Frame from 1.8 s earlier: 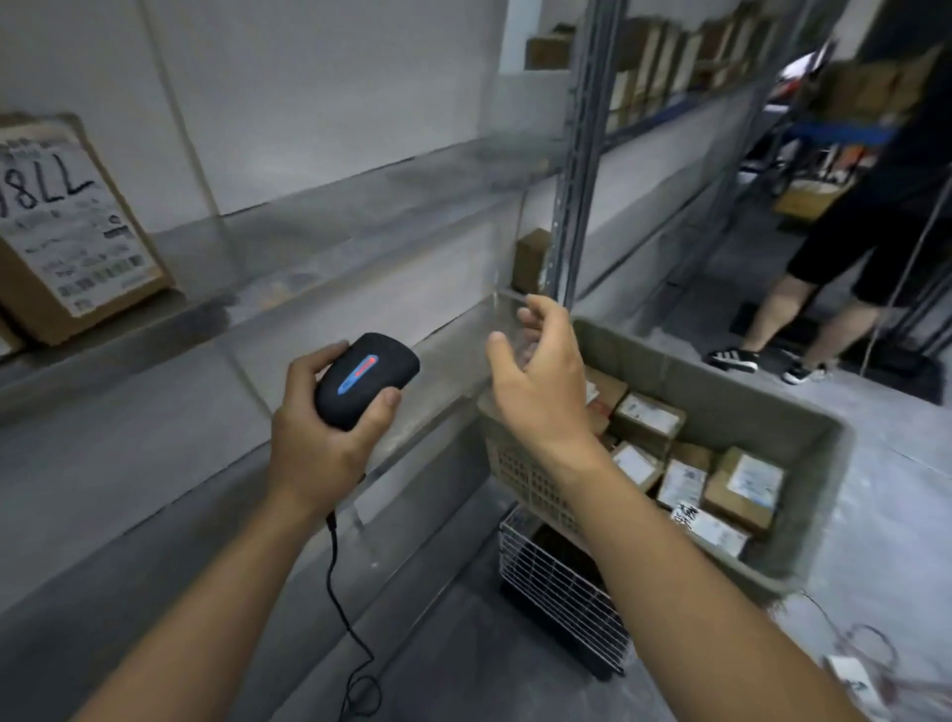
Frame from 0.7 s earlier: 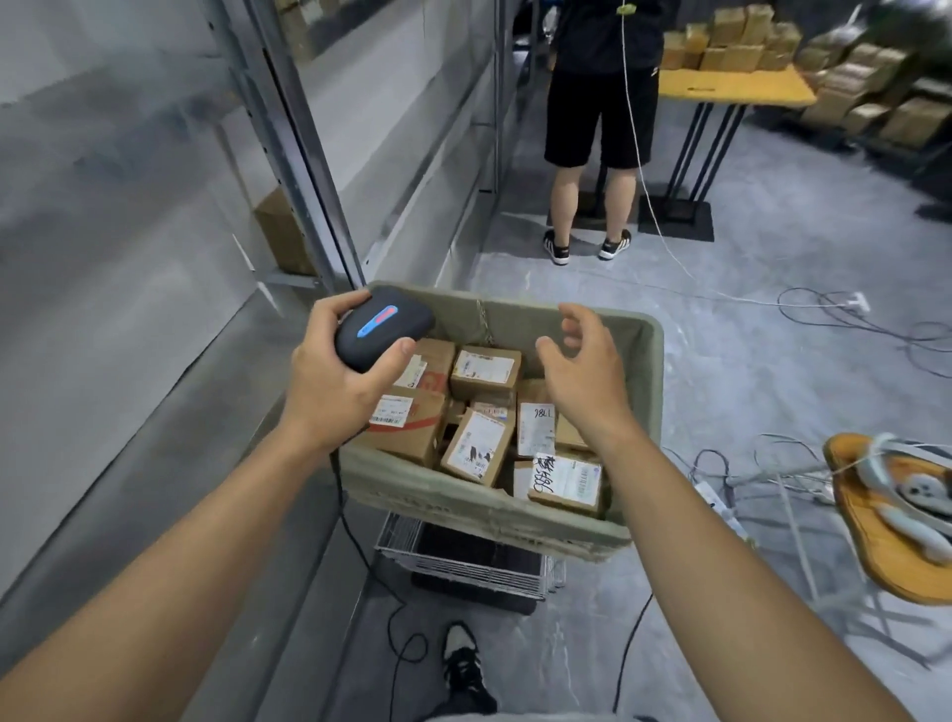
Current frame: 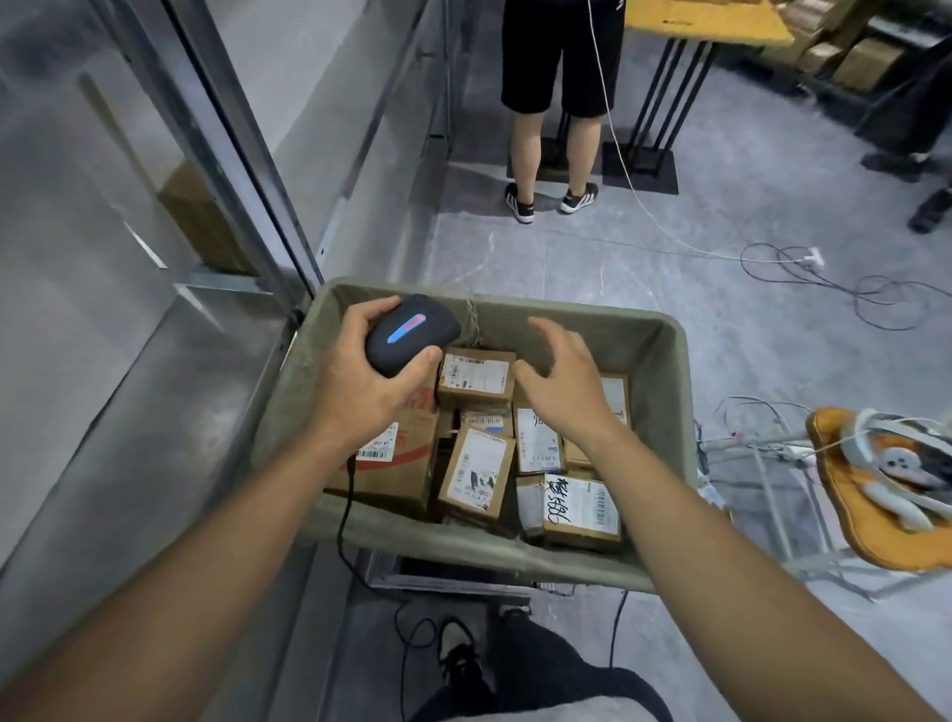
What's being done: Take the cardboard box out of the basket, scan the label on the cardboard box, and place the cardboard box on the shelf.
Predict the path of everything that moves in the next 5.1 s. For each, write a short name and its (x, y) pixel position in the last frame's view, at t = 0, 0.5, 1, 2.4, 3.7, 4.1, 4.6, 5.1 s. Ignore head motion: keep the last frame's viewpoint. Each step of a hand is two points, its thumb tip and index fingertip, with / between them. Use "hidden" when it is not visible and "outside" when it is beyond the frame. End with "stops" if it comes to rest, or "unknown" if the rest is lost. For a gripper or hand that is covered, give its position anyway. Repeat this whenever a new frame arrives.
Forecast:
black handheld barcode scanner: (412, 333) (426, 319) (437, 330) (385, 347) outside hidden hidden hidden
cardboard box with yellow-cornered label: (476, 377) (476, 377) (475, 368) (453, 330) (105, 609) outside outside hidden
left hand: (427, 357)/(395, 308) (445, 331)/(415, 296) (454, 337)/(425, 315) (413, 363)/(374, 322) outside unknown
right hand: (521, 364)/(530, 316) (496, 358)/(500, 324) (476, 388)/(489, 349) (465, 370)/(475, 304) (223, 626)/(62, 504) outside outside unknown

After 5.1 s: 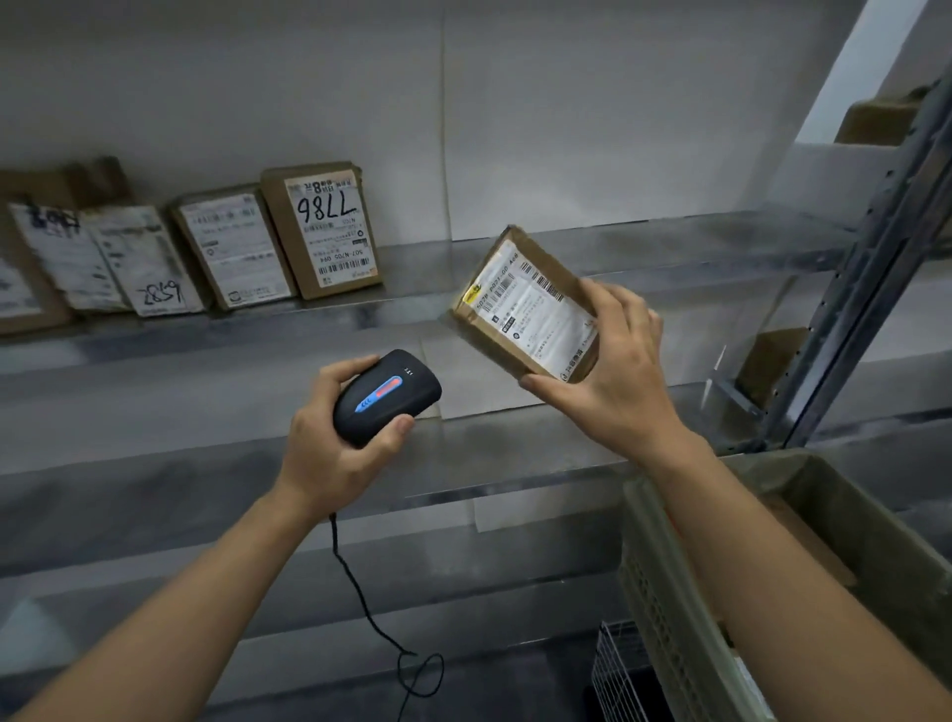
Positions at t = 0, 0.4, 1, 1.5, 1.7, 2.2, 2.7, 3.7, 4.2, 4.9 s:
black handheld barcode scanner: (385, 397) (363, 384) (330, 326) (331, 326) (328, 324) (327, 328) (376, 327) (672, 446) (854, 543) outside
cardboard box with yellow-cornered label: (527, 310) (462, 225) (429, 196) (432, 199) (420, 212) (419, 223) (421, 232) stops
left hand: (404, 423)/(376, 361) (389, 407)/(345, 349) (354, 341)/(315, 295) (351, 339)/(318, 299) (348, 337)/(316, 297) (347, 342)/(315, 301) (395, 342)/(368, 300) (679, 468)/(674, 422) (866, 580)/(865, 521) outside
right hand: (523, 377)/(581, 281) (448, 278)/(524, 214) (401, 244)/(475, 191) (397, 237)/(474, 207) (379, 245)/(460, 221) (392, 264)/(441, 254) (433, 269)/(475, 244) (803, 502)/(859, 495) outside outside

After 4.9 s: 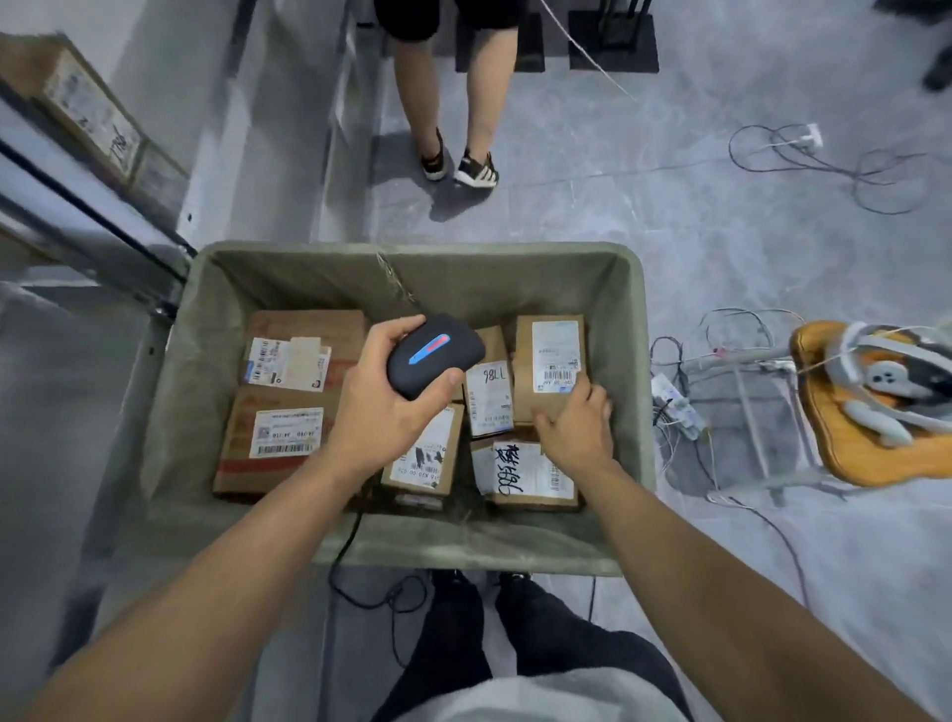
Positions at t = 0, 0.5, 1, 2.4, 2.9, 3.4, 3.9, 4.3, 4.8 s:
black handheld barcode scanner: (434, 354) (440, 343) (421, 337) outside outside hidden hidden hidden hidden
flat cardboard box with blue-marked label: (550, 366) (556, 368) (526, 365) (179, 547) outside outside outside outside hidden
left hand: (457, 376)/(424, 323) (458, 361)/(435, 317) (442, 356)/(414, 312) outside outside unknown
right hand: (539, 408)/(586, 376) (505, 407)/(579, 383) (494, 417)/(560, 373) (297, 641)/(254, 487) outside/(82, 627) outside outside outside unknown

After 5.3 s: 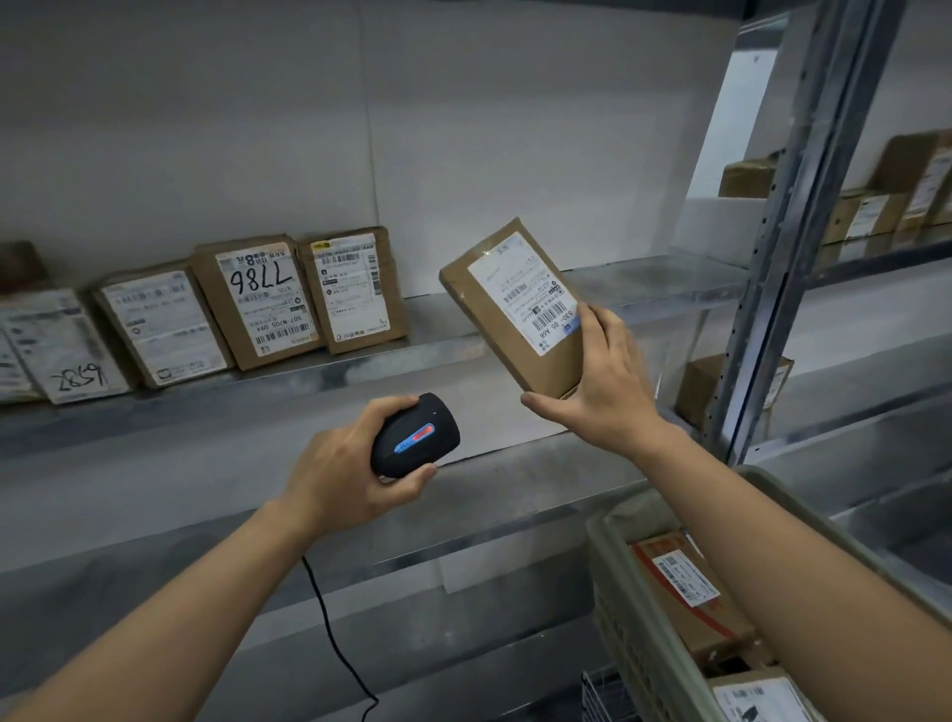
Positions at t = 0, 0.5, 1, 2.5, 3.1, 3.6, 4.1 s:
black handheld barcode scanner: (415, 438) (382, 428) (375, 425) (540, 430) (719, 528) (786, 567) (845, 629)
flat cardboard box with blue-marked label: (516, 310) (470, 272) (449, 305) (460, 319) stops
left hand: (429, 472)/(412, 398) (399, 461)/(377, 392) (393, 455)/(370, 390) (554, 463)/(544, 399) (732, 567)/(728, 499) (801, 602)/(794, 545) (856, 654)/(854, 608)
right hand: (521, 393)/(582, 304) (453, 333)/(512, 273) (429, 296)/(480, 267) (634, 387)/(664, 353) (867, 584)/(908, 558) (912, 692)/outside outside

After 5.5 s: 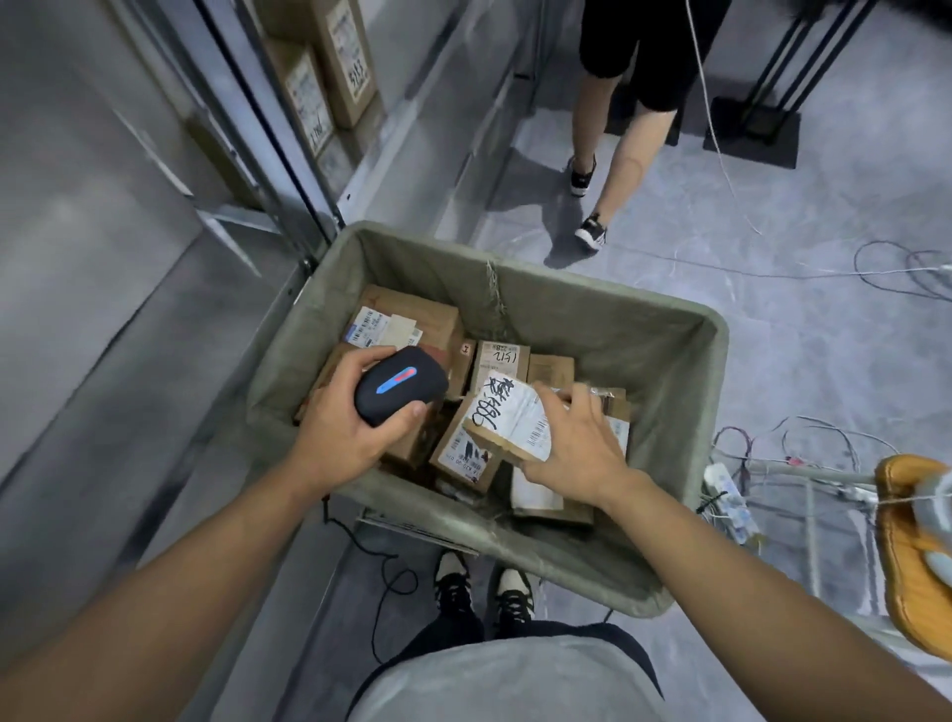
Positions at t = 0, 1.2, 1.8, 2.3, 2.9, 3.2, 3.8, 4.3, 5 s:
black handheld barcode scanner: (400, 384) outside outside outside outside outside outside hidden hidden
small cardboard box with bold handwriting: (512, 417) (206, 454) outside outside outside outside outside hidden hidden
left hand: (421, 410)/(396, 356) (67, 656)/outside outside outside outside outside unknown
right hand: (521, 465)/(536, 382) (274, 482)/(225, 345) (115, 589)/outside (94, 625)/outside (84, 678)/outside (115, 679)/outside outside outside unknown

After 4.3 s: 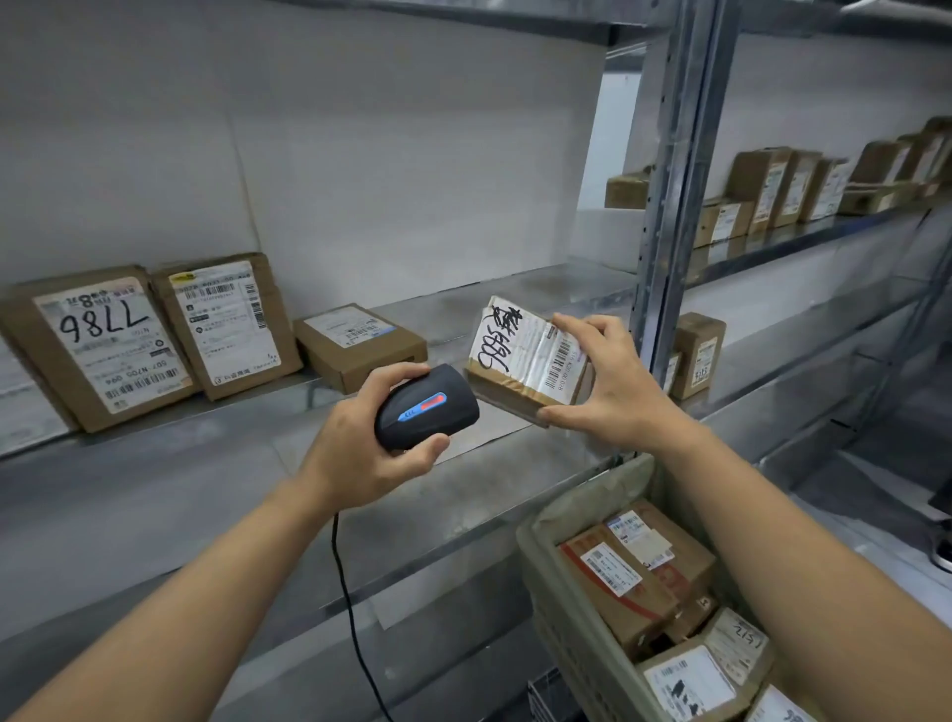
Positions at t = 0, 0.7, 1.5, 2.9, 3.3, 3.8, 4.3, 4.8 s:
black handheld barcode scanner: (427, 408) (374, 394) (351, 394) (549, 458) (655, 530) (684, 531) (668, 535) (654, 532)
small cardboard box with bold handwriting: (528, 360) (478, 271) (429, 274) (439, 294) hidden hidden hidden hidden
left hand: (445, 441)/(425, 367) (396, 418)/(365, 357) (373, 414)/(339, 356) (565, 486)/(554, 431) (667, 560)/(664, 503) (696, 553)/(689, 506) (671, 555)/(673, 518) (659, 545)/(660, 516)
right hand: (540, 412)/(557, 316) (471, 324)/(524, 259) (410, 313)/(469, 279) (642, 451)/(666, 424) (812, 594)/(845, 574) (794, 663)/(818, 659) (726, 673)/(758, 676) (660, 649)/(711, 692)

